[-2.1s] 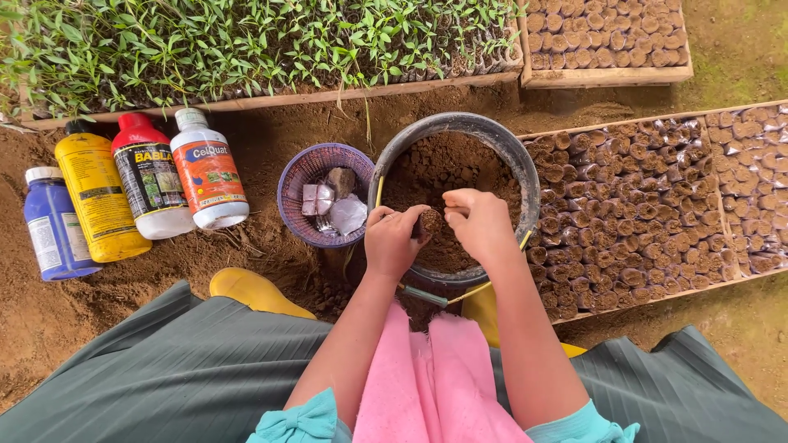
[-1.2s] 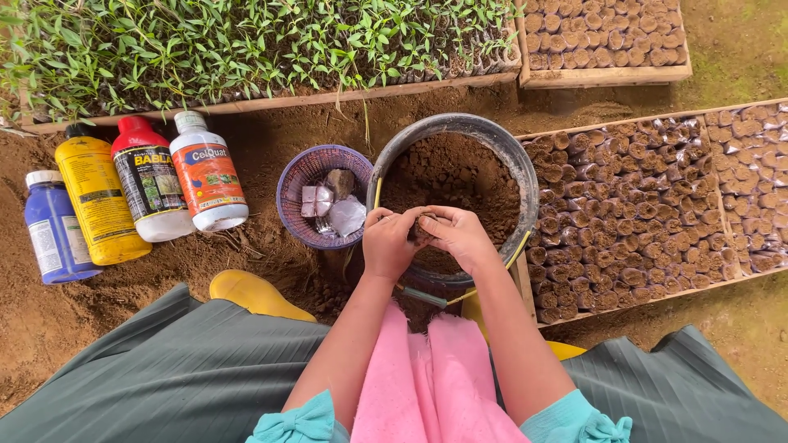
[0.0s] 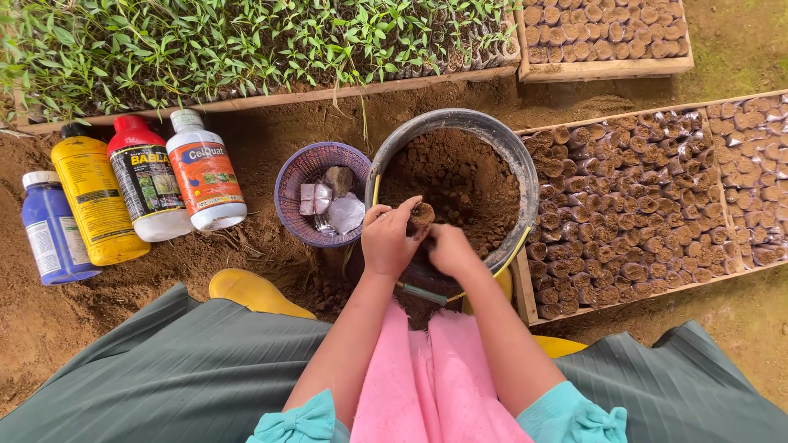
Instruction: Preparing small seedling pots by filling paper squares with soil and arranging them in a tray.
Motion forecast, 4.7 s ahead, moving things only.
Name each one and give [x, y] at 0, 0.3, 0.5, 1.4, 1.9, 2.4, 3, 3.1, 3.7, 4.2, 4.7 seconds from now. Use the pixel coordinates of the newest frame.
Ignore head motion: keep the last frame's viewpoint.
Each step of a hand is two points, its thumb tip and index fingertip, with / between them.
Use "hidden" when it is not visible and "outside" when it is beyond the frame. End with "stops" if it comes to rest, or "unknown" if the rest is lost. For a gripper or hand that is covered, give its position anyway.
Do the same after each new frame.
right hand: [425, 241]/[423, 237] [423, 256]/[421, 254] [442, 256]/[436, 255] [418, 208]/[426, 202] [419, 213]/[422, 200] [417, 213]/[421, 199] [417, 215]/[423, 199] [417, 215]/[422, 199] [422, 211]/[420, 203] [416, 213]/[418, 201] [425, 205]/[417, 205]

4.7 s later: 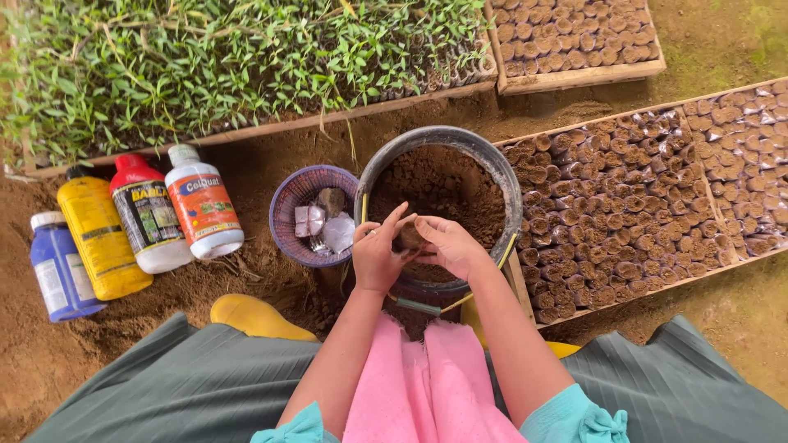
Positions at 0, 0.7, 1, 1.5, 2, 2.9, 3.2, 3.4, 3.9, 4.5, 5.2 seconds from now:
small soil-filled seedling pot: [410, 236] [431, 221] [446, 232] [555, 201] [584, 158] [571, 164] [566, 168] [562, 172] [591, 158] hidden hidden
left hand: [411, 241]/[405, 202] [425, 243]/[416, 210] [425, 235]/[424, 226] [411, 239]/[421, 230] [411, 247]/[415, 242] [405, 249]/[408, 246] [404, 249]/[406, 246] [406, 250]/[408, 246] [413, 235]/[423, 227] [311, 235]/[302, 216] [344, 251]/[337, 257]
right hand: [411, 219]/[406, 220] [433, 216]/[431, 220] [451, 232]/[446, 223] [569, 194]/[559, 193] [589, 154]/[586, 160] [574, 164]/[564, 153] [571, 168]/[560, 161] [570, 173]/[557, 165] [603, 153]/[582, 148] [409, 232]/[410, 232] [365, 263]/[375, 230]

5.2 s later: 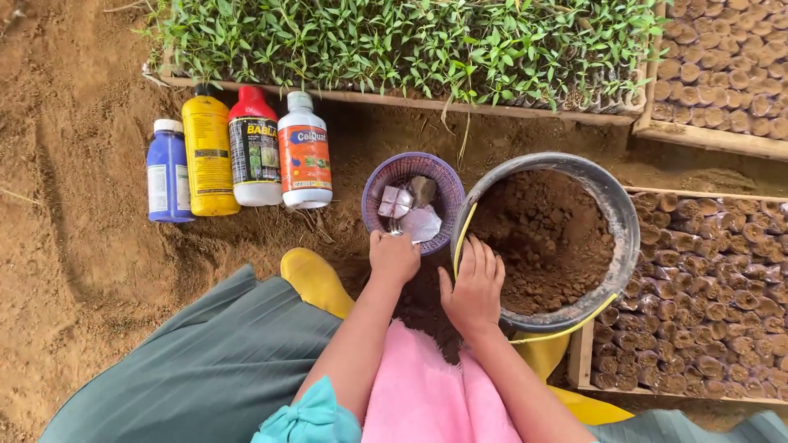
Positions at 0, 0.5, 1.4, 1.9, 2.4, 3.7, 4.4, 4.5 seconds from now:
small seedling pot sleeve: hidden hidden [490, 237] [537, 258] [522, 248] [509, 238] stops
left hand: [417, 244]/[407, 246] [391, 240]/[389, 240] [476, 230]/[480, 231] [512, 245]/[523, 243] [503, 249]/[509, 248] [497, 247]/[505, 238] [497, 251]/[512, 235] [498, 251]/[515, 233]
right hand: [442, 267]/[466, 239] [448, 271]/[467, 240] [505, 250]/[507, 243] [544, 264]/[549, 254] [529, 258]/[530, 251] [510, 282]/[507, 270] [537, 268]/[529, 256] [524, 277]/[513, 270]

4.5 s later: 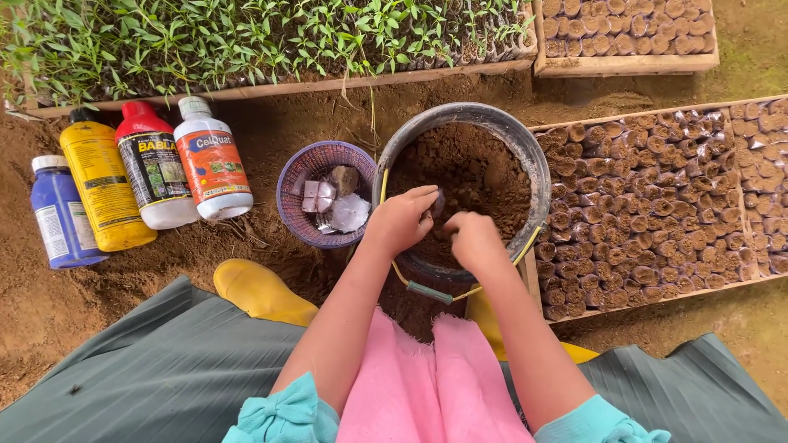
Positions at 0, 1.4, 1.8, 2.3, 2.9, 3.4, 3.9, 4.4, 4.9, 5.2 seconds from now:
left hand: [424, 215]/[437, 195] [422, 219]/[426, 207] [425, 218]/[431, 199] [425, 216]/[432, 195] [424, 219]/[433, 201] [425, 217]/[434, 197] [425, 219]/[432, 200] [426, 219]/[433, 200] [428, 219]/[434, 198] [430, 221]/[440, 198]
right hand: [456, 235]/[445, 231] [442, 210]/[443, 197] [442, 209]/[439, 191] [440, 248]/[421, 237] [442, 227]/[441, 218] [449, 244]/[438, 235] [436, 250]/[420, 239] [441, 229]/[436, 217] [455, 209]/[448, 189] [436, 207]/[444, 198]

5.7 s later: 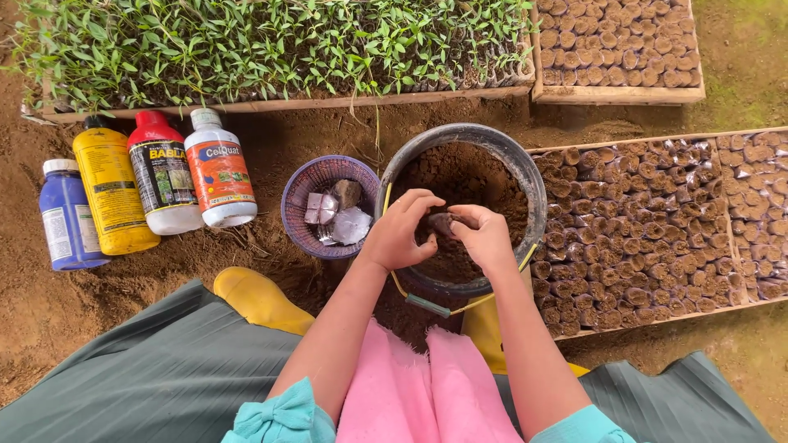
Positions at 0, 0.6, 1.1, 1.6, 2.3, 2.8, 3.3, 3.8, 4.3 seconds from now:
left hand: [431, 240]/[442, 204] [434, 228]/[442, 201] [435, 223]/[437, 198] [436, 232]/[438, 207] [434, 234]/[437, 208] [433, 227]/[437, 202] stops
right hand: [451, 224]/[452, 209] [455, 212]/[452, 201] [423, 253]/[413, 242] [443, 273]/[432, 269] [461, 224]/[453, 203] [451, 232]/[450, 216] [452, 225]/[450, 215] [452, 243]/[442, 240] [428, 267]/[415, 253]

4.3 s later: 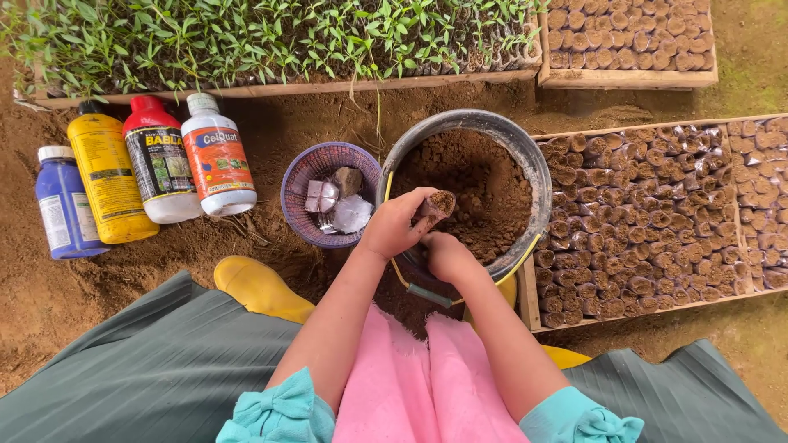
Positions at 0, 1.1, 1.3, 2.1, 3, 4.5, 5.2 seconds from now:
small seedling pot sleeve: [436, 207] [439, 208] [437, 204] [430, 209] [432, 214] [432, 210] [620, 188]
left hand: [435, 216]/[437, 193] [433, 214]/[438, 191] [435, 210]/[438, 188] [439, 218]/[439, 189] [441, 227]/[442, 199] [441, 225]/[439, 188] [412, 248]/[426, 235]
right hand: [430, 258]/[416, 244] [466, 211]/[457, 183] [457, 196]/[464, 173] [435, 194]/[435, 186] [427, 206]/[435, 191] [445, 211]/[443, 193] [634, 189]/[619, 181]

